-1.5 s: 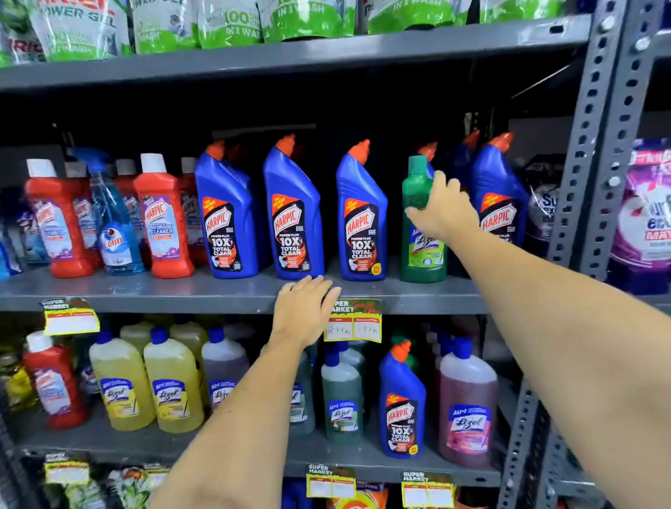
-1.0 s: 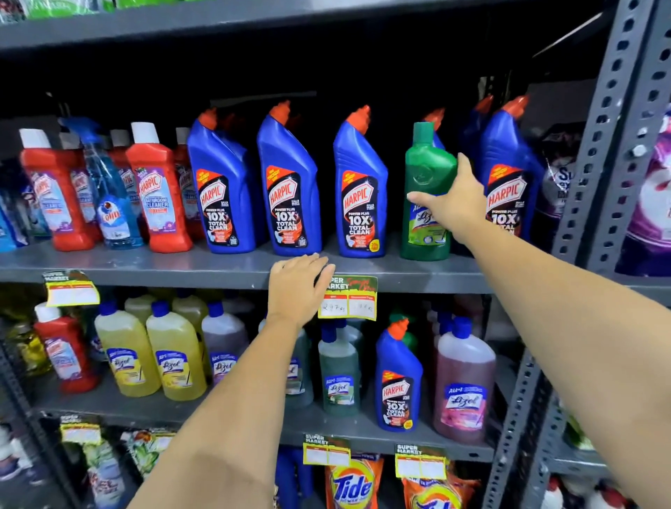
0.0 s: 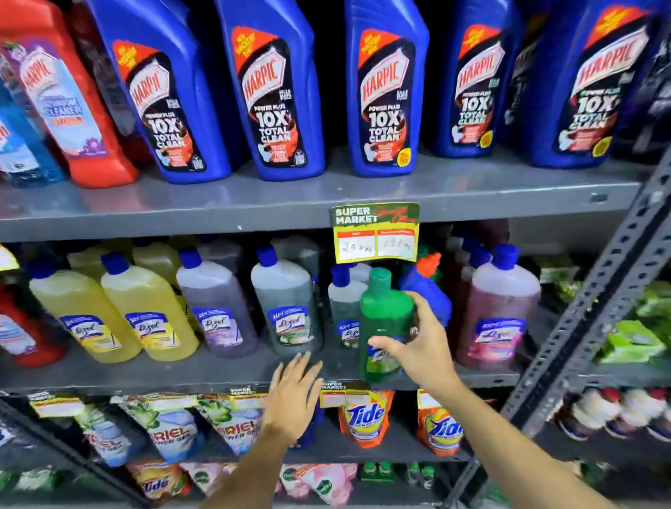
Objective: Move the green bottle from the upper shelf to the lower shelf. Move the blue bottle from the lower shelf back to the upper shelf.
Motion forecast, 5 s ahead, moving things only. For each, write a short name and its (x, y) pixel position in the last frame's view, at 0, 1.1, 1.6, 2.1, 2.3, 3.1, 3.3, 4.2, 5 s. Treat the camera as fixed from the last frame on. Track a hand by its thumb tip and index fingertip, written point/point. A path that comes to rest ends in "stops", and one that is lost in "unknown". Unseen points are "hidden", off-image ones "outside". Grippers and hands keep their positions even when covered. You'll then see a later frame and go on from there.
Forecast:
green Lizol bottle: (384, 327) (366, 333) stops
blue Harpic bottle with orange cap: (426, 299) (426, 299) (426, 317) (534, 276) (626, 138) (526, 55) (528, 49) (491, 60) (484, 92)
left hand: (317, 373)/(316, 374) (316, 377)/(321, 371) (318, 376)/(316, 369) (322, 313)/(334, 291) (343, 190)/(345, 165) (343, 192)/(329, 185) (343, 194)/(328, 183) (343, 192)/(327, 182) (330, 203)/(316, 174)
right hand: (367, 344)/(394, 297) (416, 320)/(444, 288) (412, 328)/(433, 292) (497, 307)/(542, 265) (569, 186)/(610, 128) (498, 86)/(569, 33) (452, 167)/(576, 81) (435, 150)/(520, 91) (474, 137)/(537, 101)

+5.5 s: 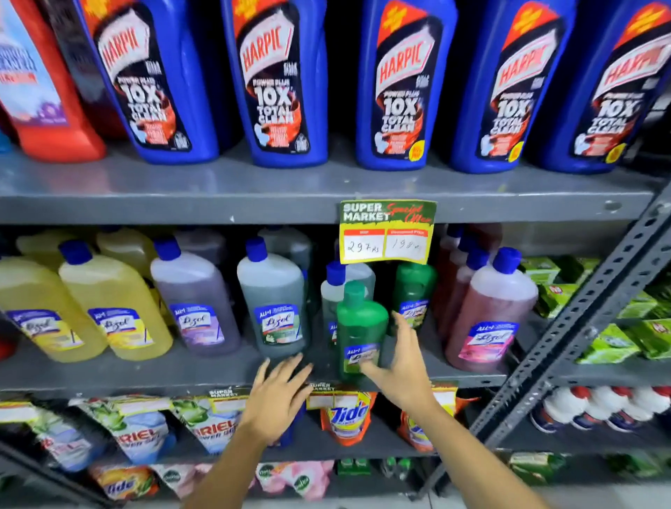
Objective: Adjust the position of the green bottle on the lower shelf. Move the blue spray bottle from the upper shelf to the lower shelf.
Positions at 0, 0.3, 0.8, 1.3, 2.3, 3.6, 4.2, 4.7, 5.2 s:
green Lizol bottle: (361, 332) (361, 326) (411, 317) (416, 315) (386, 327) hidden hidden hidden hidden
blue Colin spray bottle: outside outside outside outside outside outside outside outside (9, 337)
left hand: (307, 377)/(306, 372) (307, 377)/(309, 373) (308, 379)/(310, 371) (308, 379)/(310, 369) (190, 283)/(198, 257) outside outside outside outside/(20, 345)
right hand: (358, 361)/(388, 315) (328, 361)/(377, 324) (378, 350)/(418, 329) (380, 346)/(429, 329) (248, 210)/(259, 192) outside outside outside (3, 367)/(36, 327)

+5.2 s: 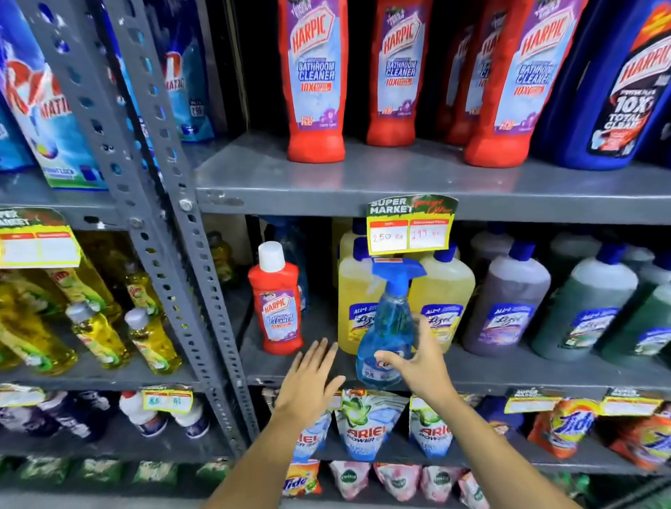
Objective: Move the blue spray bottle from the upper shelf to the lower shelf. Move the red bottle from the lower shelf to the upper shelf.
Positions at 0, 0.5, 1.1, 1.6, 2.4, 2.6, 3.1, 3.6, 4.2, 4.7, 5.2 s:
red Harpic bottle with white cap: (277, 301) (277, 301) (277, 301) (279, 298) (409, 62) outside (418, 50) (414, 55) (409, 56) (409, 55) (412, 76)
left hand: (341, 374)/(332, 337) (343, 373)/(336, 344) (295, 392)/(289, 371) (290, 396)/(288, 369) (287, 253)/(291, 228) (328, 193)/(312, 164) (335, 183)/(307, 172) (336, 184)/(308, 168) (335, 184)/(308, 169) (336, 184)/(309, 171) (313, 208)/(301, 171)
right hand: (377, 356)/(397, 321) (375, 347)/(399, 308) (308, 348)/(322, 320) (266, 311)/(280, 295) (371, 91)/(388, 58) (420, 7)/outside (393, 95)/(429, 50) (396, 151)/(418, 118) (404, 149)/(411, 117) (403, 148)/(411, 118) (516, 104)/(532, 85)

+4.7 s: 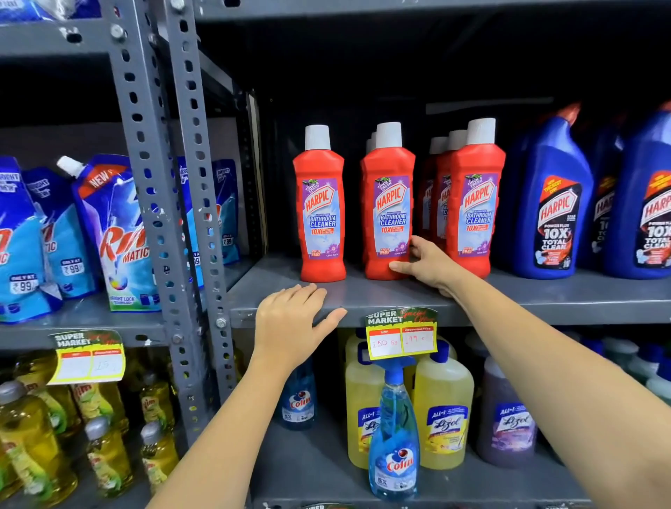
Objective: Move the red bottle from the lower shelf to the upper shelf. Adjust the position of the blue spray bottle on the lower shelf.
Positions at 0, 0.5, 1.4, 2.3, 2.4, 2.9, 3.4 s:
blue Colin spray bottle: (394, 432) (394, 432) (374, 423) (297, 398) (296, 399) stops
red Harpic bottle with white cap: (388, 205) (392, 218) stops
left hand: (339, 302)/(318, 291) (322, 322)/(312, 293) (310, 492)/(307, 480) (308, 500)/(304, 481) stops
right hand: (391, 268)/(395, 245) (462, 246)/(470, 234) (374, 450)/(383, 421) (298, 421)/(307, 397) (297, 421)/(306, 398) (298, 422)/(307, 402) (295, 425)/(305, 404)

